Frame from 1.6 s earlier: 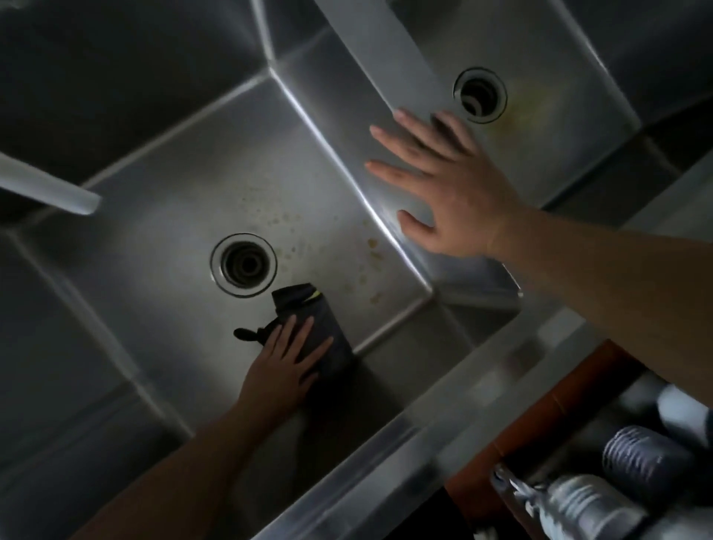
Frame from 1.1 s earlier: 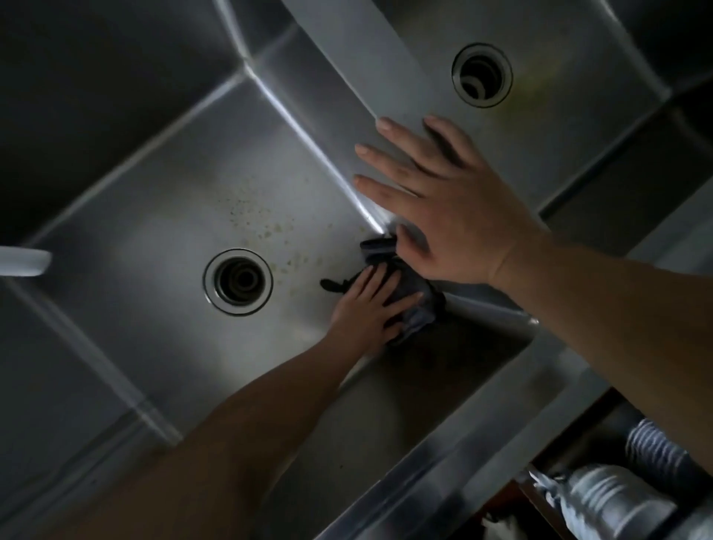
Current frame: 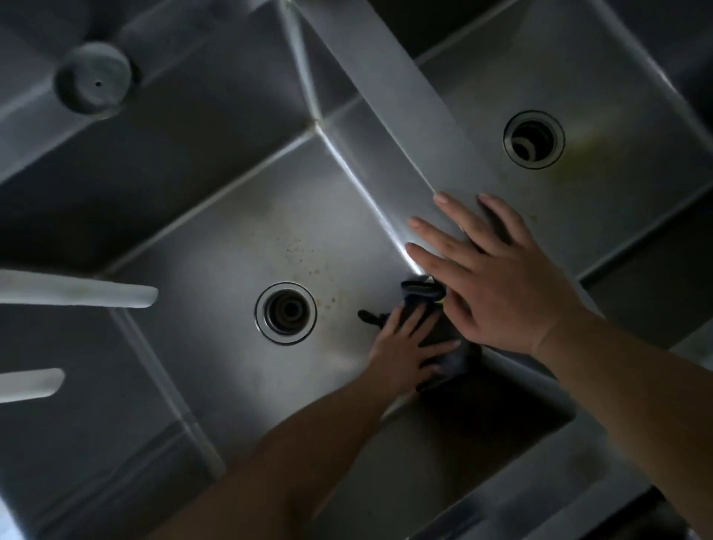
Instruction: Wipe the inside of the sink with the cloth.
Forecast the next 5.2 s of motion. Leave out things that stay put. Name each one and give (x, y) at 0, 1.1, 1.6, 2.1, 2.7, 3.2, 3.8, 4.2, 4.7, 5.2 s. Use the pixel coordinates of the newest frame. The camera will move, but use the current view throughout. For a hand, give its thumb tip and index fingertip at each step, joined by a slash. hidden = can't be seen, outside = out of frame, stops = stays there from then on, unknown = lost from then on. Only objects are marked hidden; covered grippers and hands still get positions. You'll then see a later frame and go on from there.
dark gray cleaning cloth: (435, 332) (286, 240) (337, 332) (347, 254) (283, 402) (210, 327) (320, 400) (409, 346) (403, 348) (362, 392)
left hand: (440, 367)/(455, 340) (321, 253)/(294, 228) (347, 361)/(354, 327) (374, 284)/(362, 246) (310, 424)/(287, 387) (249, 334)/(218, 308) (329, 444)/(335, 400) (428, 376)/(442, 344) (415, 385)/(422, 343) (371, 364)/(370, 336)
right hand: (449, 285)/(419, 239) (452, 279)/(422, 237) (452, 277)/(423, 234) (452, 280)/(423, 237) (379, 432)/(357, 379) (351, 486)/(357, 444) (393, 491)/(406, 436) (524, 437)/(582, 390) (520, 436)/(563, 389) (524, 439)/(549, 393)

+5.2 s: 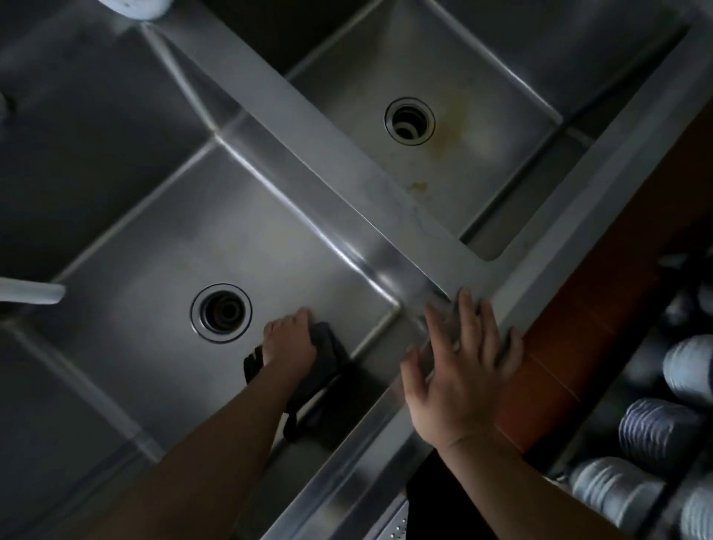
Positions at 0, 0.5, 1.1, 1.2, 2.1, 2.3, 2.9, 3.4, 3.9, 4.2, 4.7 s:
dark gray cleaning cloth: (306, 365) (314, 341) (350, 260) (351, 260) (425, 146) (411, 179) (329, 91) (408, 230) (520, 294) (502, 304) (621, 175)
left hand: (309, 339)/(305, 315) (301, 334)/(291, 321) (336, 241)/(340, 249) (334, 242)/(343, 247) (402, 141)/(401, 136) (385, 169)/(375, 155) (415, 401)/(344, 413) (432, 430)/(367, 432) (437, 477)/(384, 431) (474, 432)/(437, 389) (501, 328)/(449, 305)
right hand: (417, 345)/(433, 306) (427, 363)/(435, 290) (424, 235)/(420, 195) (424, 236)/(420, 183) (436, 242)/(425, 213) (493, 223)/(470, 146) (356, 130)/(307, 121) (436, 257)/(390, 238) (551, 316)/(494, 313) (505, 359)/(459, 327) (638, 215)/(572, 180)

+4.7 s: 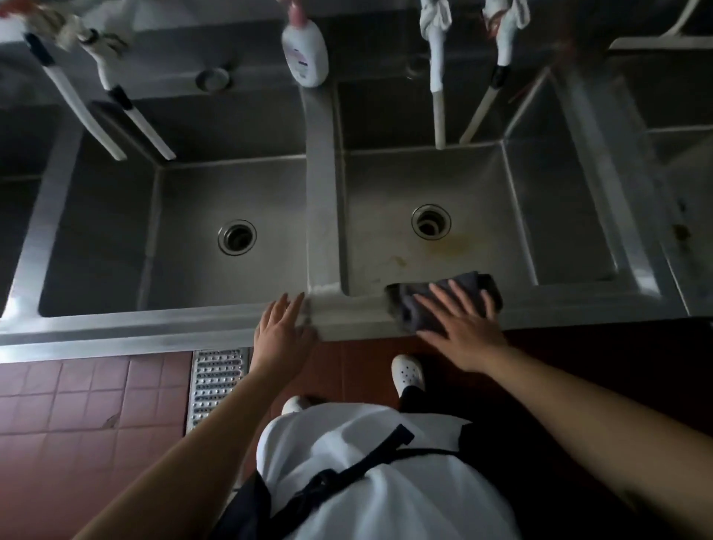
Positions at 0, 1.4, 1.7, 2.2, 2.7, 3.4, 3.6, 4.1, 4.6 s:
dark gray cleaning cloth: (443, 303) (563, 293) (474, 290) (396, 224) (375, 196) (375, 214) (381, 251) (371, 165) (381, 250)
left hand: (312, 325)/(299, 291) (393, 297)/(374, 261) (359, 298)/(335, 266) (339, 186)/(322, 157) (344, 151)/(329, 125) (343, 161)/(327, 127) stops
right hand: (426, 326)/(424, 290) (541, 312)/(538, 282) (453, 315)/(441, 285) (411, 202)/(399, 212) (358, 215)/(360, 196) (356, 239)/(353, 215) (365, 273)/(359, 258) (351, 174)/(355, 159) (362, 271)/(360, 249)

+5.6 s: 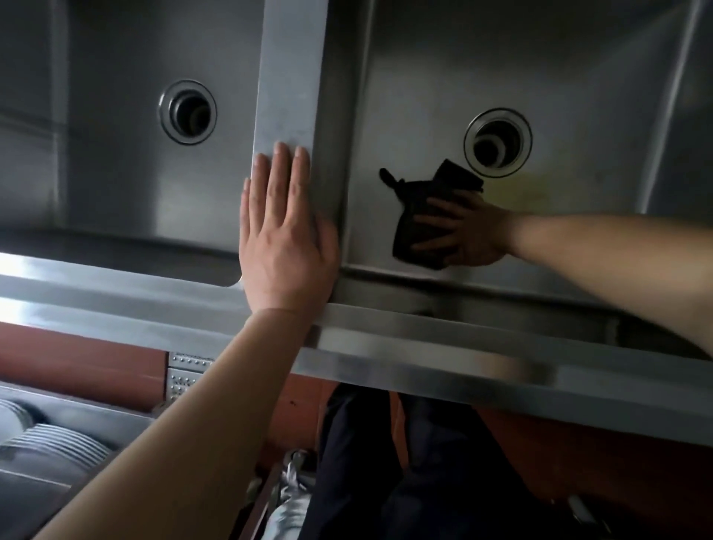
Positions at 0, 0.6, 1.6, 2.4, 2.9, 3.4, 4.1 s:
dark gray cleaning cloth: (435, 217) (421, 220) (516, 221) (423, 243) (456, 241) (612, 223) (631, 95)
left hand: (312, 215)/(291, 154) (310, 216)/(295, 153) (323, 216)/(295, 154) (431, 254)/(449, 237) (432, 275)/(459, 266) (590, 262)/(619, 249) (635, 145)/(657, 110)
right hand: (441, 260)/(414, 242) (432, 262)/(401, 246) (460, 229)/(487, 212) (641, 297)/(661, 247) (704, 296)/(709, 252) outside outside

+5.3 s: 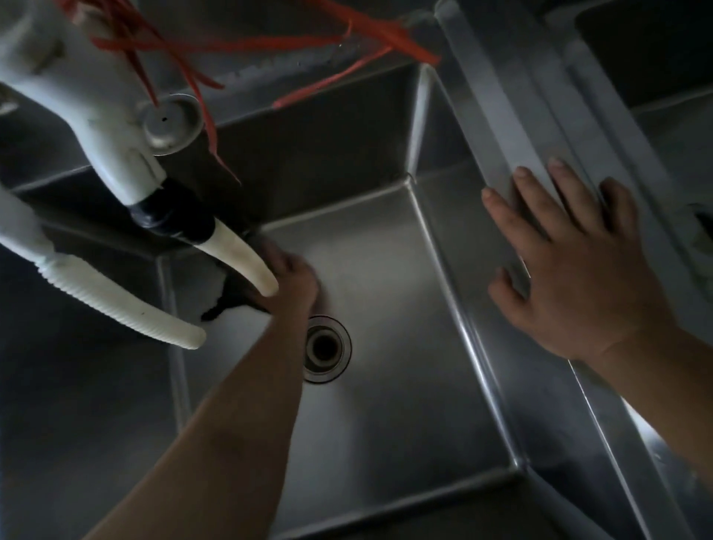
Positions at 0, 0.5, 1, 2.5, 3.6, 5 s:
dark gray cleaning cloth: (247, 284) (387, 220) (178, 291) (315, 313) (438, 410) (524, 310)
left hand: (289, 260)/(258, 250) (415, 253)/(410, 221) (228, 295)/(204, 274) (364, 338)/(344, 302) (422, 448)/(460, 434) (493, 254)/(524, 277)
right hand: (501, 268)/(500, 190) (508, 262)/(497, 189) (346, 411)/(327, 350) (382, 511)/(400, 446) (610, 486)/(666, 384) (597, 437)/(647, 360)

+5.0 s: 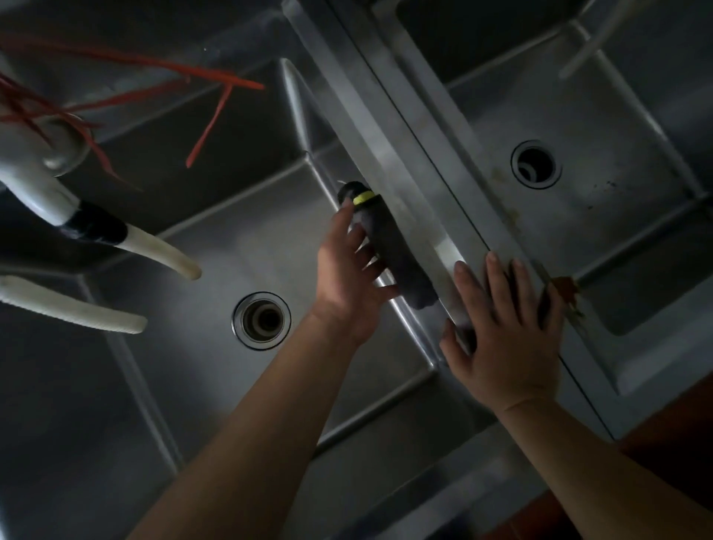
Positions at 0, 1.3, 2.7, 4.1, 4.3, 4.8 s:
dark gray cleaning cloth: (387, 245) (383, 232) (439, 233) (424, 143) (411, 116) (568, 246)
left hand: (353, 210)/(387, 221) (393, 217)/(388, 210) outside (497, 344)/(443, 310) (502, 349)/(458, 306) (511, 349)/(478, 306)
right hand: (450, 319)/(470, 260) (443, 324)/(466, 266) (402, 306)/(393, 219) (427, 171)/(419, 115) (414, 155)/(405, 95) (581, 264)/(564, 242)

